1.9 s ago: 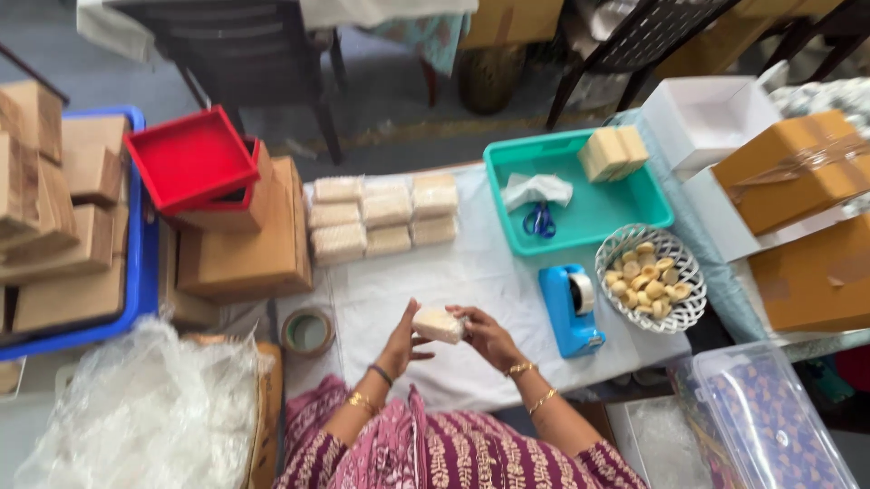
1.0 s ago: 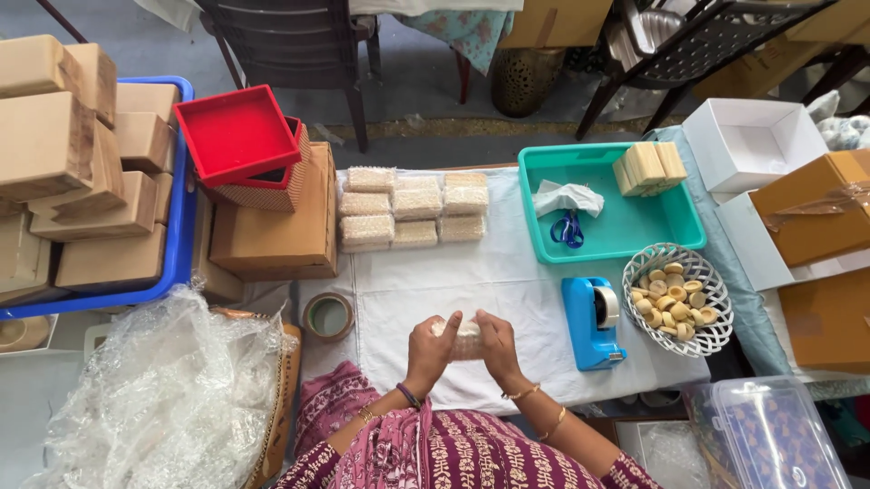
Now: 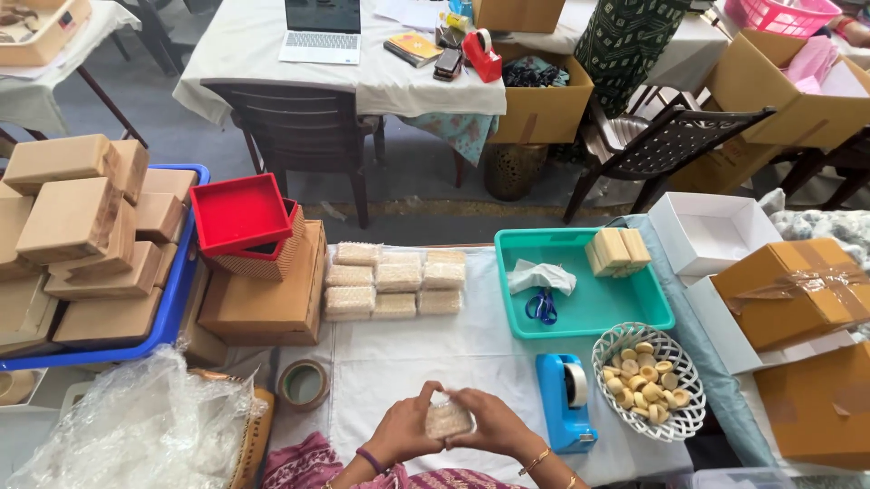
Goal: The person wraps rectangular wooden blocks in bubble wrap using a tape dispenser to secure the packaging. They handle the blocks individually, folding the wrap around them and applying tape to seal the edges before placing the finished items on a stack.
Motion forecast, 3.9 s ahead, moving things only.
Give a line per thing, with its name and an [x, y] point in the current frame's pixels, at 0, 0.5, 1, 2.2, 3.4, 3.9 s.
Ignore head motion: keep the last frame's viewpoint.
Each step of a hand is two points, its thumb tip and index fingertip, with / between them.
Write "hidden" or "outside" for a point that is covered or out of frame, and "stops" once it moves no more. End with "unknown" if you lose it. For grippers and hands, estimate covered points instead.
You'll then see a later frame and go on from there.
bubble-wrapped wooden block: [447, 417] [462, 422] [456, 410] [410, 241] [405, 244] [413, 244]
left hand: [446, 439]/[440, 388] [446, 440]/[440, 416] [453, 435]/[443, 385] [413, 443]/[388, 376] [409, 450]/[395, 385] [399, 433]/[396, 386]
right hand: [450, 444]/[444, 389] [465, 444]/[464, 407] [461, 434]/[454, 392] [422, 257]/[414, 233] [376, 260]/[375, 233] [372, 261]/[378, 228]

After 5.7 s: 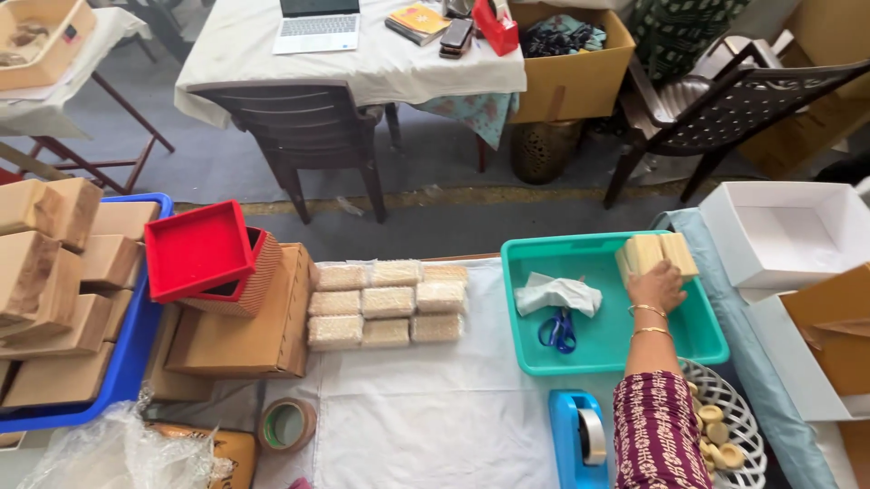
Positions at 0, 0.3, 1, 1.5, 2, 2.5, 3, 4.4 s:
wooden block with swivel lid: [646, 255] [575, 257] [392, 474] [426, 466] [393, 471] outside outside [394, 450]
white wiping cloth: [557, 295] [557, 295] [522, 288] [412, 413] outside [398, 460] [389, 471] [430, 482]
right hand: [629, 275]/[670, 264] [577, 285]/[587, 285] [523, 307]/[531, 297] [410, 430]/[422, 430] outside [393, 467]/[412, 476] [386, 474]/[405, 483] [433, 441]/[436, 441]

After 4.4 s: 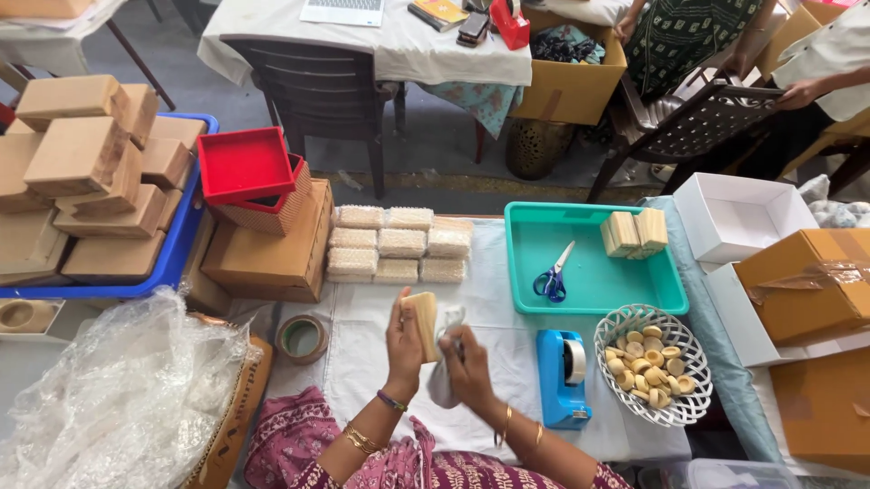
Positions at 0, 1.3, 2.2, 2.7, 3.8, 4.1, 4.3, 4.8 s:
white wiping cloth: [444, 364] [448, 365] [434, 344] [439, 354] [438, 352] [461, 329] [437, 360] [442, 373]
left hand: [404, 308]/[411, 292] [403, 313]/[420, 304] [406, 306]/[440, 314] [399, 307]/[432, 312] [410, 311]/[439, 317] [432, 320]/[452, 324] [412, 313]/[432, 312] [410, 325]/[432, 325]
right hand: [449, 332]/[450, 336] [443, 337]/[450, 344] [422, 342]/[436, 345] [419, 358]/[434, 357] [425, 348]/[442, 351] [447, 301]/[455, 316] [426, 344]/[439, 352] [433, 334]/[441, 340]

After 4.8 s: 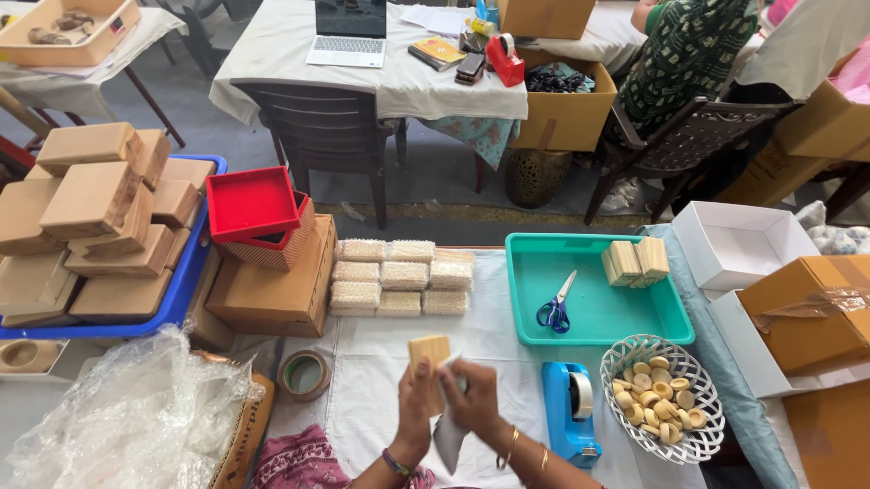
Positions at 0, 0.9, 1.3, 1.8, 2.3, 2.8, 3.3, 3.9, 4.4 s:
wooden block with swivel lid: [430, 369] [442, 353] [450, 394] [440, 376] [437, 362] [438, 364] [437, 378] [429, 398] [439, 366]
white wiping cloth: [450, 412] [453, 391] [460, 369] [458, 386] [448, 406] [449, 390] [475, 398] [426, 361] [454, 364]
left hand: [416, 362]/[439, 360] [419, 337]/[448, 354] [433, 344]/[456, 345] [425, 337]/[443, 363] [422, 343]/[447, 356] [422, 340]/[439, 352] [442, 365]/[440, 356] [401, 341]/[432, 350] [450, 372]/[438, 343]
right hand: [440, 371]/[448, 377] [444, 351]/[454, 359] [456, 334]/[465, 353] [449, 345]/[458, 358] [444, 363]/[454, 376] [434, 363]/[436, 339] [456, 376]/[447, 390] [445, 389]/[435, 375] [449, 370]/[443, 356]

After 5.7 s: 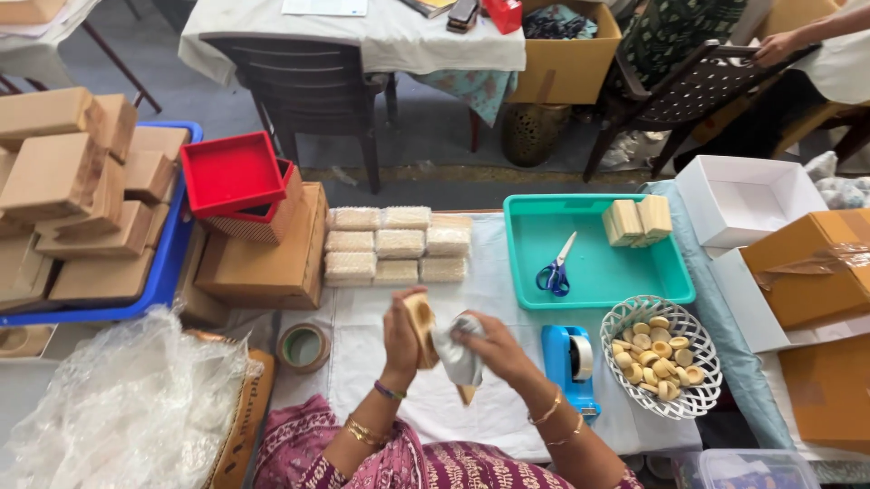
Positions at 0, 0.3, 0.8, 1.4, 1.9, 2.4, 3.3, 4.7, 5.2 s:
wooden block with swivel lid: [421, 330] [421, 329] [434, 344] [400, 347] [418, 341] [434, 341] [434, 334] stops
white wiping cloth: [459, 352] [441, 366] [444, 338] [536, 294] [606, 269] stops
left hand: [399, 295]/[429, 292] [405, 297]/[428, 294] [412, 312]/[435, 309] [380, 319]/[400, 312] [378, 311]/[414, 300] [422, 349]/[420, 336] [404, 345]/[402, 335] [396, 376]/[394, 346] [396, 328]/[383, 295]
right hand: [456, 334]/[455, 326] [438, 359]/[433, 339] [438, 345]/[436, 326] [544, 289]/[547, 281] [440, 369]/[441, 341] [478, 372]/[480, 346] [650, 350]/[667, 351] [450, 326]/[458, 317] [451, 349]/[449, 320]

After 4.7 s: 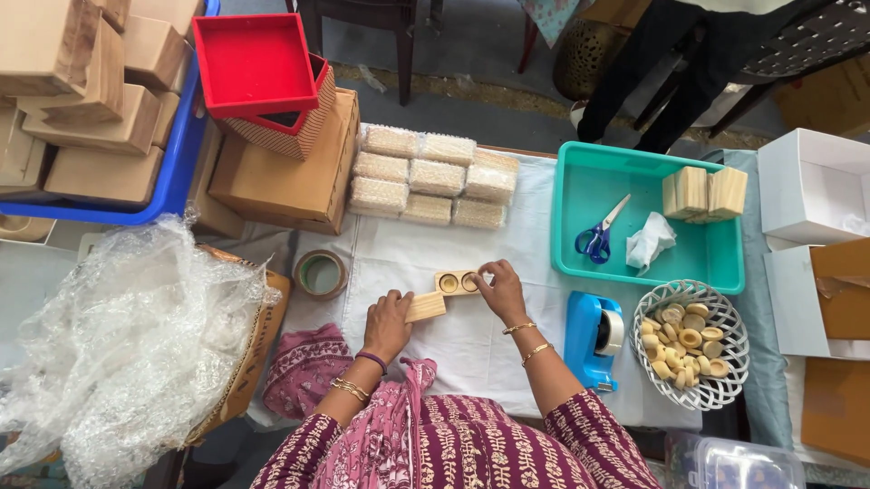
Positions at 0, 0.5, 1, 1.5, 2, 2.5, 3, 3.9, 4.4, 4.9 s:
wooden block with swivel lid: [454, 284] [452, 285] [463, 291] [451, 292] [455, 298] [457, 304] [457, 304] [457, 304] [457, 304] [452, 294]
small bubble wrap sheet: hidden hidden hidden hidden [197, 323] [307, 267] [453, 287] [482, 279] [458, 279] [334, 266]
left hand: [409, 323]/[411, 292] [413, 272]/[403, 236] [446, 298]/[456, 272] [206, 311]/[170, 289] [206, 313]/[182, 308] [322, 306]/[312, 289] [446, 296]/[411, 259] [469, 296]/[468, 290] [395, 262]/[397, 265] [320, 265]/[323, 263]
right hand: [472, 280]/[482, 272] [469, 304]/[472, 274] [470, 305]/[471, 277] [452, 302]/[456, 274] [451, 307]/[450, 292] [438, 303]/[426, 288] [479, 266]/[470, 262] [487, 295]/[504, 250] [516, 278]/[509, 273] [457, 314]/[460, 271]

